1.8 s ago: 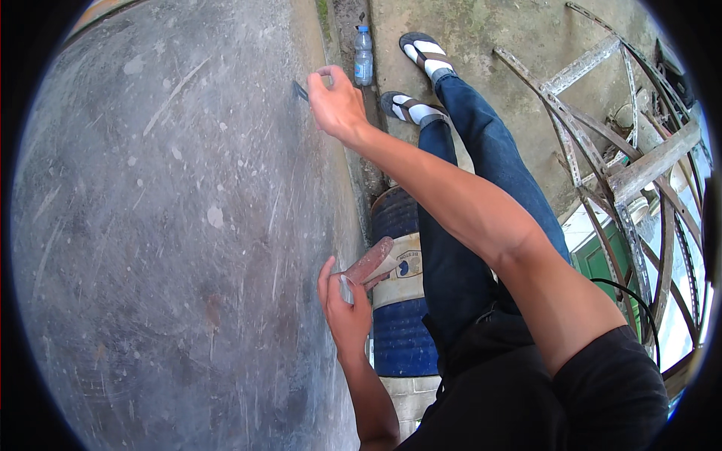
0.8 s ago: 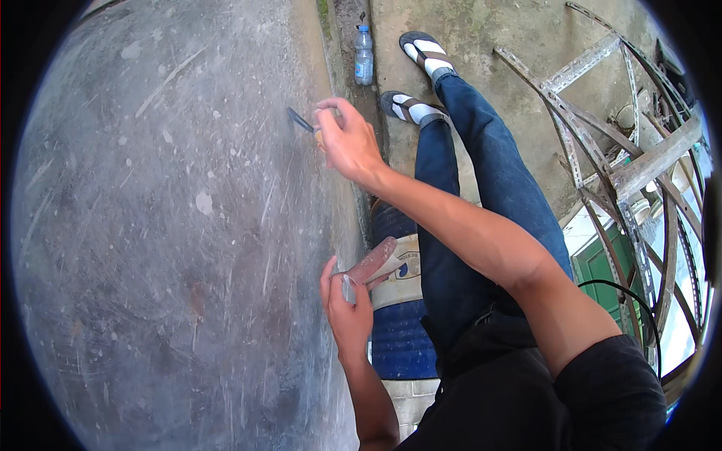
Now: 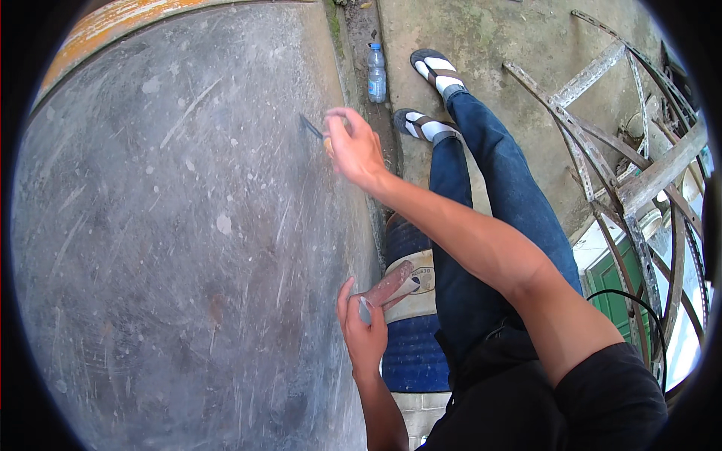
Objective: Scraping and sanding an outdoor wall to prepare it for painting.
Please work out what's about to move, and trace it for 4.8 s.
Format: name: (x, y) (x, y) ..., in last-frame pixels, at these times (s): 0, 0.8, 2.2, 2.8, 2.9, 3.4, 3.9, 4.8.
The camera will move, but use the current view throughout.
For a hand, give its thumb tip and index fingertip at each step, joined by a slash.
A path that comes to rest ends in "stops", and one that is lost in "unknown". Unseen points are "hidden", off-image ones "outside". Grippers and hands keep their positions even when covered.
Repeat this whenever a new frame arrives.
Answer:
metal scraper with wooden handle: (319, 134) (312, 112) (310, 79) (311, 98) (316, 74) (307, 84) (309, 118) (321, 166)
left hand: (373, 301)/(368, 296) (362, 300)/(357, 294) (366, 289)/(367, 281) (370, 293)/(370, 288) (372, 290)/(372, 285) (369, 295)/(368, 288) (372, 295)/(370, 286) (378, 310)/(378, 301)
right hand: (330, 118)/(328, 117) (324, 96)/(324, 93) (316, 75)/(324, 73) (319, 89)/(320, 85) (323, 65)/(325, 60) (316, 77)/(317, 71) (319, 115)/(319, 119) (329, 167)/(332, 172)

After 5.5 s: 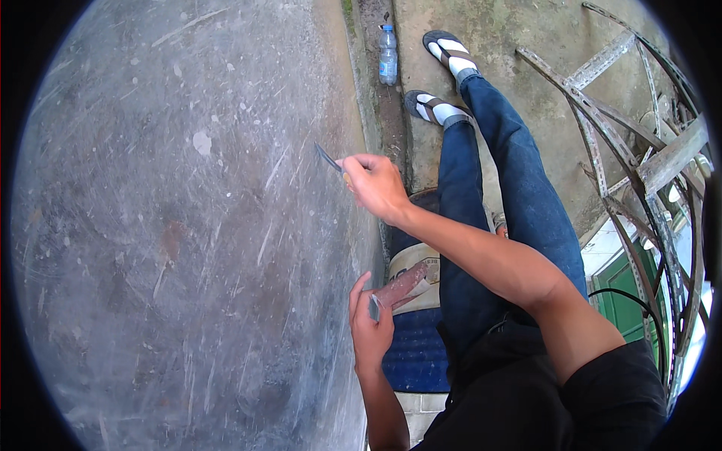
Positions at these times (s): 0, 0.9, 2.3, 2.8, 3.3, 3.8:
metal scraper with wooden handle: (336, 167) (339, 159) (349, 193) (347, 178) (340, 124) (333, 118)
right hand: (343, 156)/(345, 174) (348, 156)/(349, 172) (359, 186)/(353, 198) (360, 172)/(350, 179) (351, 121)/(345, 128) (347, 116)/(348, 133)

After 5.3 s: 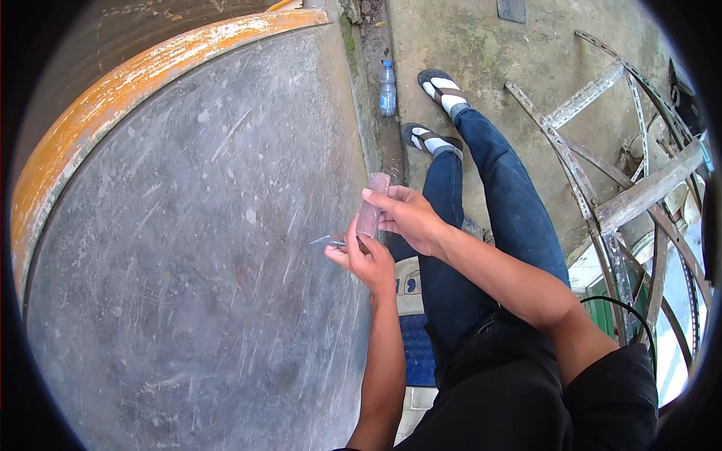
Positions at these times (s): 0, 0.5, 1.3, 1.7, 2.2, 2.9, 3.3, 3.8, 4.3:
metal scraper with wooden handle: (332, 241) (366, 241) (351, 274) (332, 269) (324, 265) (319, 269) (318, 269) (322, 275) (327, 271)
folded reddish sandpaper with white backing: (372, 205) (348, 165) (320, 114) (321, 132) (325, 158) (323, 96) (319, 80) (319, 81) (317, 93)
left hand: (362, 231)/(355, 214) (390, 244)/(386, 236) (362, 258)/(360, 252) (348, 259)/(315, 241) (328, 257)/(325, 245) (324, 261)/(317, 249) (324, 263)/(316, 251) (329, 267)/(322, 254) (334, 267)/(326, 251)
right hand: (366, 191)/(371, 199) (339, 177)/(344, 170) (310, 122)/(315, 116) (315, 144)/(316, 145) (321, 172)/(321, 165) (313, 104)/(318, 101) (309, 87)/(311, 86) (310, 86)/(313, 90) (312, 100)/(311, 104)

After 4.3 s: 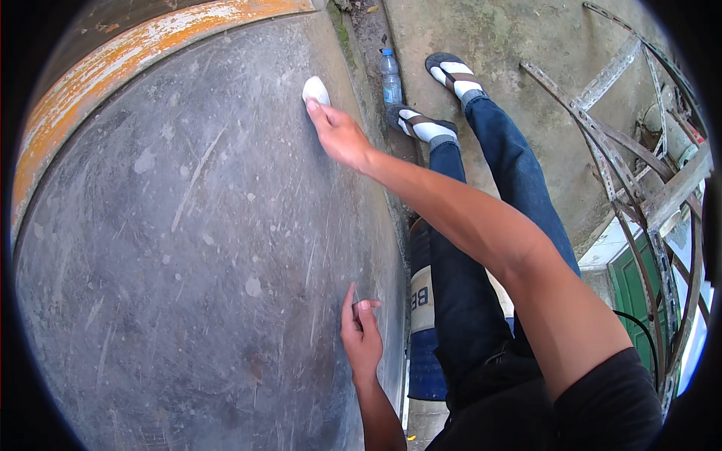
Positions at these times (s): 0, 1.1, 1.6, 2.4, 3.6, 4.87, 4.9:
folded reddish sandpaper with white backing: (315, 95) (321, 114) (321, 100) (318, 77) (344, 167) (360, 180) (357, 186)
right hand: (310, 104)/(309, 109) (313, 123)/(312, 119) (315, 107)/(313, 110) (309, 63)/(309, 88) (336, 170)/(334, 168) (349, 192)/(347, 189) (350, 192)/(347, 188)

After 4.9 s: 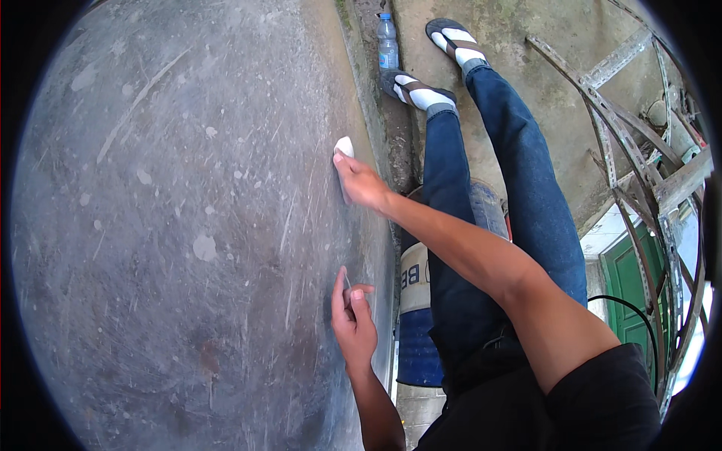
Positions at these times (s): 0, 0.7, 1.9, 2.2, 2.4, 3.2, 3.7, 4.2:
folded reddish sandpaper with white backing: (343, 152) (338, 128) (328, 105) (329, 93) (316, 120) (304, 102) (307, 49) (300, 26)
right hand: (335, 157)/(332, 155) (327, 134)/(327, 136) (318, 107)/(319, 129) (317, 97)/(316, 111) (308, 123)/(306, 143) (293, 101)/(291, 125) (294, 55)/(295, 58) (286, 35)/(286, 40)

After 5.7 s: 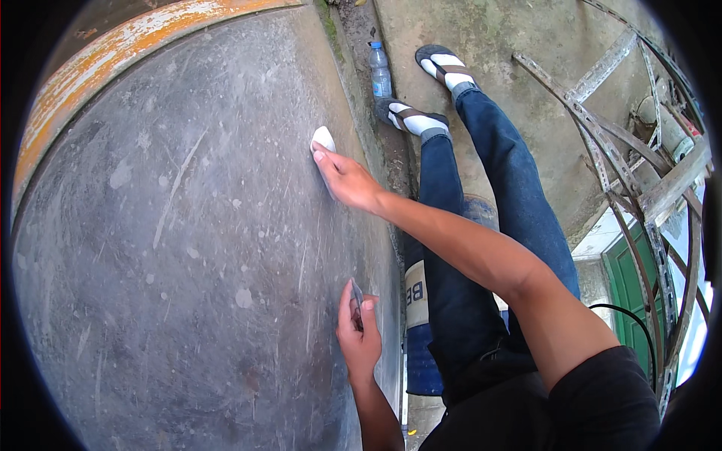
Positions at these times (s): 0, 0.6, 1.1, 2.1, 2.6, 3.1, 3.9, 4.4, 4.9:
folded reddish sandpaper with white backing: (323, 143) (338, 140) (332, 159) (318, 88) (302, 87) (298, 68) (277, 25) (287, 15) (263, 26)
left hand: (366, 302)/(349, 281) (369, 304)/(353, 283) (369, 306)/(353, 287) (374, 307)/(359, 286) (368, 304)/(351, 283) (364, 297)/(348, 276) (366, 294)/(348, 270) (366, 292)/(347, 266) (369, 297)/(349, 272)
right hand: (315, 157)/(312, 143) (329, 147)/(329, 140) (324, 160)/(326, 178) (303, 94)/(306, 92) (293, 100)/(294, 94) (288, 76)/(285, 70) (264, 32)/(268, 37) (268, 25)/(276, 31) (242, 35)/(254, 34)

